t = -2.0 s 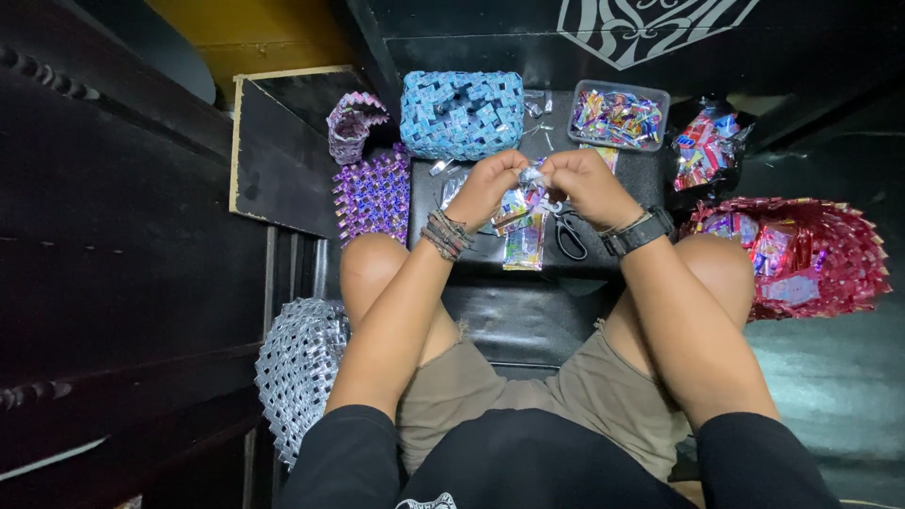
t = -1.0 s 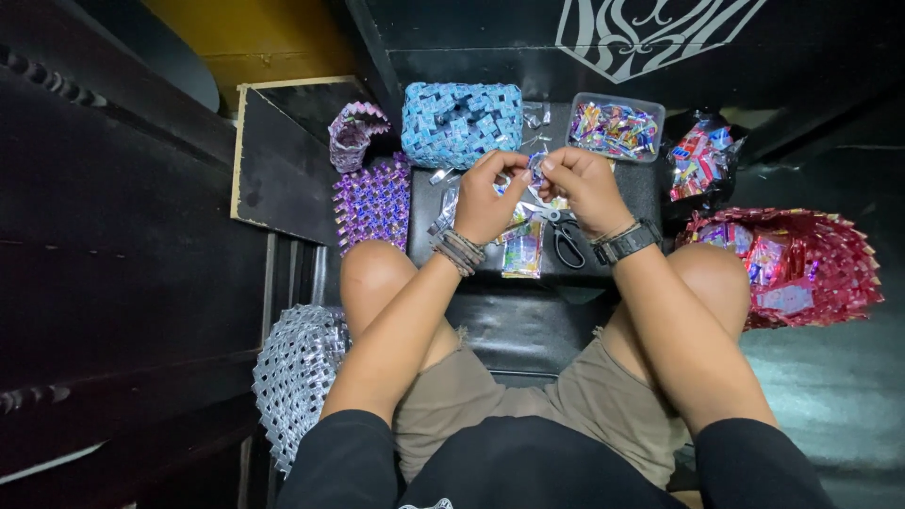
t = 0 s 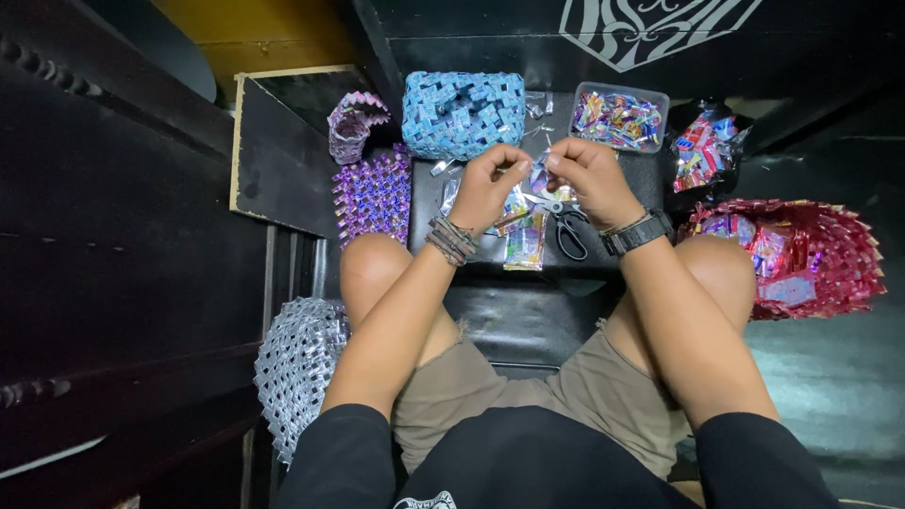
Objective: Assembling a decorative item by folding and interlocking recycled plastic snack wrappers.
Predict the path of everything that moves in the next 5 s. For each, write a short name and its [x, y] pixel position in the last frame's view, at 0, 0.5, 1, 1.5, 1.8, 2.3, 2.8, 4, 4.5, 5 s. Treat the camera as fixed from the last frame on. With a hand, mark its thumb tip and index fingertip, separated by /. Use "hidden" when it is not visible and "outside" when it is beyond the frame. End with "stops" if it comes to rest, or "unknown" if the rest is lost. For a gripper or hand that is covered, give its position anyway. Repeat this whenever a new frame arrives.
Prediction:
small silver foil wrapper piece: [539, 171] [531, 169] [529, 181] [536, 154] [535, 162] [535, 167] [532, 158] [538, 152] [534, 151] [523, 155]
left hand: [527, 165]/[531, 162] [516, 162]/[524, 170] [512, 164]/[528, 165] [529, 162]/[526, 163] [528, 168]/[527, 174] [527, 164]/[526, 173] [530, 163]/[524, 170] [530, 167]/[528, 172] [529, 161]/[527, 167] [513, 149]/[525, 150]
right hand: [550, 160]/[547, 161] [548, 167]/[538, 170] [542, 190]/[538, 194] [544, 162]/[545, 160] [548, 169]/[545, 175] [545, 173]/[542, 176] [542, 162]/[539, 165] [549, 154]/[548, 160] [541, 160]/[542, 163] [526, 173]/[528, 169]

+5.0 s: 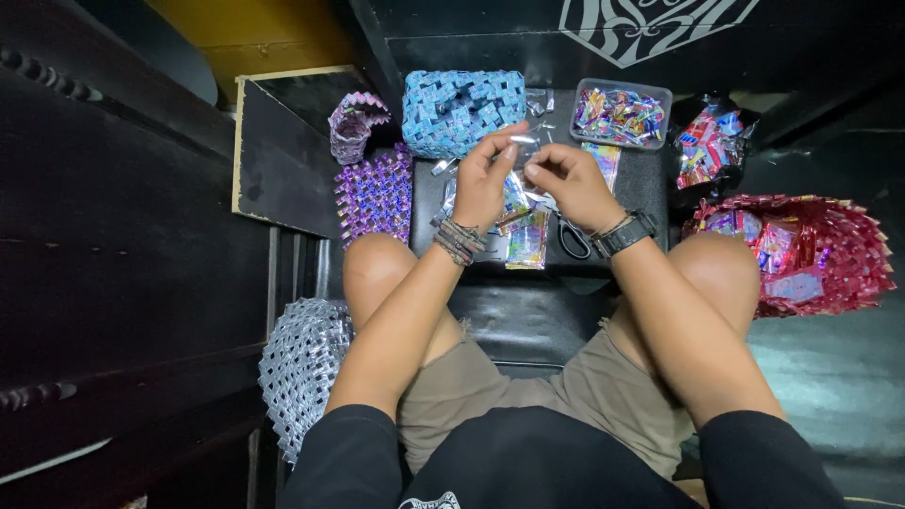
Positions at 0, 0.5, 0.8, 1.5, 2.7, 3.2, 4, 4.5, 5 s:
small silver foil wrapper piece: [523, 151] [542, 150] [532, 156] [518, 163] [542, 154] [543, 156] [531, 159] [532, 162] [533, 167]
left hand: [513, 145]/[525, 146] [522, 156]/[540, 139] [518, 157]/[521, 142] [488, 159]/[526, 126] [533, 162]/[527, 151] [529, 160]/[528, 156] [529, 159]/[528, 149] [509, 157]/[520, 153] [521, 162]/[525, 161]
right hand: [526, 169]/[529, 165] [545, 152]/[542, 166] [535, 173]/[541, 176] [523, 175]/[529, 183] [538, 163]/[551, 133] [539, 164]/[539, 143] [549, 154]/[541, 138] [558, 161]/[544, 147] [556, 166]/[541, 158]

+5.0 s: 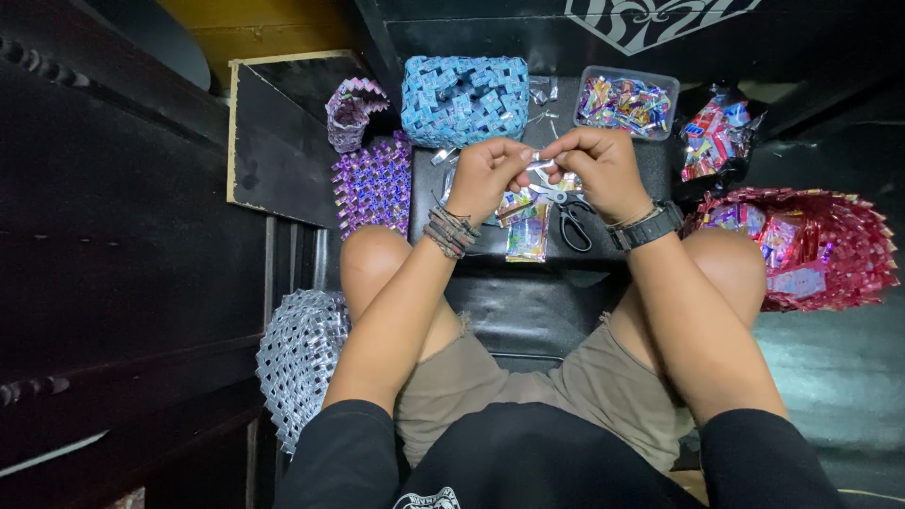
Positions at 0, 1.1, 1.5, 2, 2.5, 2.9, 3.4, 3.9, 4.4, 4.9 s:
right hand: [563, 159]/[548, 151] [548, 139]/[551, 152] [566, 124]/[558, 149] [547, 136]/[550, 144] [544, 137]/[548, 144] [554, 129]/[551, 146] [565, 119]/[551, 144] [538, 138]/[539, 140] [550, 141]/[541, 148] [546, 141]/[539, 145]

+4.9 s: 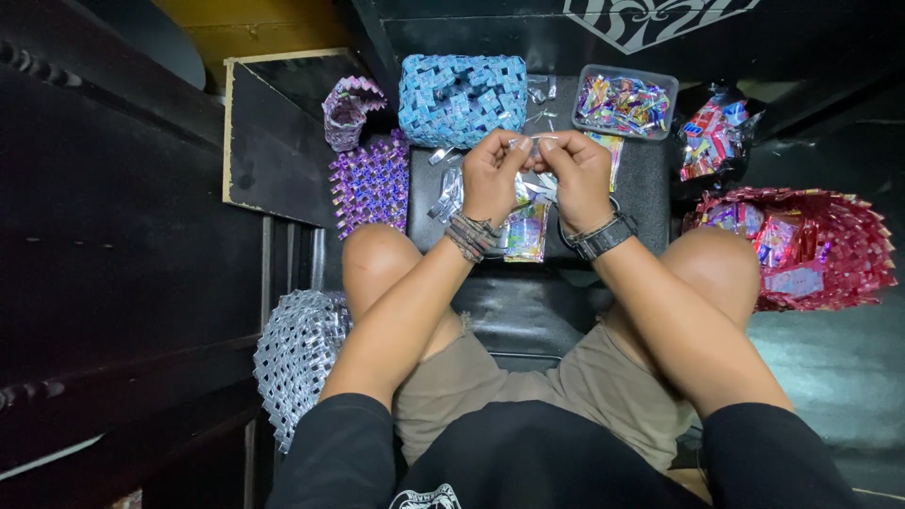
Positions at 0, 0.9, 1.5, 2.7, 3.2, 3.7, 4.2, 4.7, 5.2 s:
small silver foil wrapper piece: [533, 146] [547, 139] [543, 122] [539, 121] [537, 120] [534, 118] [528, 122] [531, 126] [536, 142]
left hand: [524, 140]/[529, 145] [530, 141]/[540, 137] [532, 118]/[545, 118] [537, 117]/[540, 118] [526, 111]/[527, 113] [519, 106]/[522, 110] [519, 109]/[523, 113] [512, 115]/[519, 119] [539, 141]/[537, 140]
right hand: [545, 141]/[538, 145] [545, 132]/[546, 133] [562, 112]/[550, 116] [548, 113]/[545, 117] [553, 110]/[548, 117] [553, 118]/[543, 109] [541, 112]/[542, 117] [546, 115]/[548, 123] [549, 135]/[550, 141]

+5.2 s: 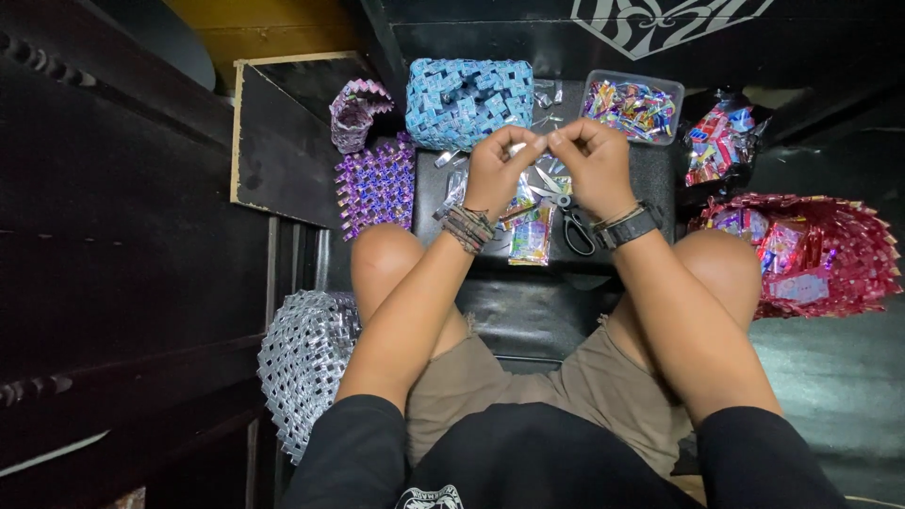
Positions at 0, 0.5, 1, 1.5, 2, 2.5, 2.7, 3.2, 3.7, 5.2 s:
left hand: [542, 143]/[539, 142] [531, 148]/[532, 149] [522, 149]/[525, 148] [529, 157]/[531, 154] [531, 156]/[533, 155] [531, 144]/[532, 144] [527, 148]/[527, 148] [523, 142]/[529, 140] [530, 151]/[534, 141] [515, 146]/[523, 156]
right hand: [551, 137]/[552, 143] [560, 133]/[559, 143] [575, 128]/[561, 130] [544, 143]/[546, 152] [570, 132]/[549, 142] [567, 131]/[542, 142] [564, 132]/[547, 151] [544, 156]/[542, 142] [557, 148]/[554, 137] [546, 152]/[534, 147]

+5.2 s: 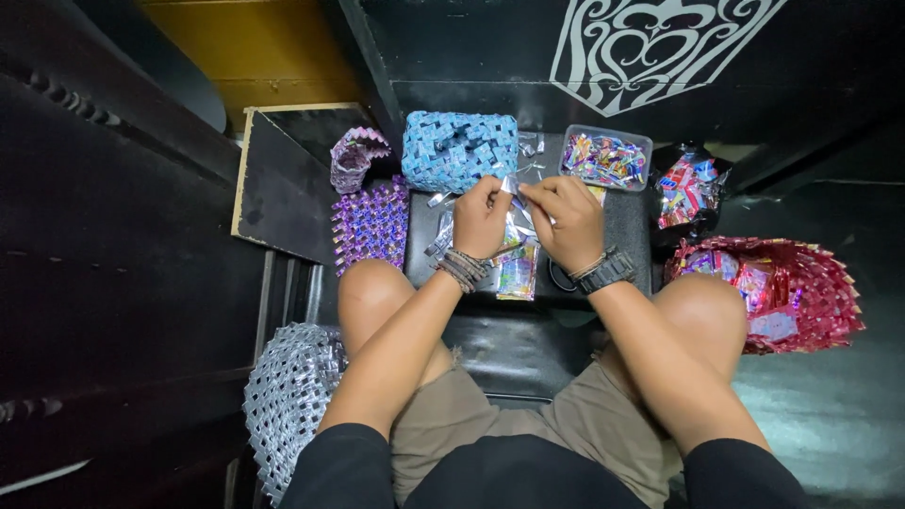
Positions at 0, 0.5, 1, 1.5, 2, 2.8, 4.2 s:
small silver foil wrapper piece: [513, 195] [521, 192] [523, 197] [520, 203] [524, 197] [540, 197] [512, 200]
left hand: [504, 191]/[511, 200] [513, 195]/[524, 205] [508, 194]/[514, 212] [510, 205]/[521, 183] [502, 190]/[512, 189] [523, 193]/[530, 180] [489, 186]/[515, 174]
right hand: [532, 196]/[521, 192] [530, 196]/[535, 191] [533, 204]/[533, 203] [532, 220]/[534, 222] [516, 213]/[537, 204] [556, 198]/[564, 182] [535, 212]/[531, 212]

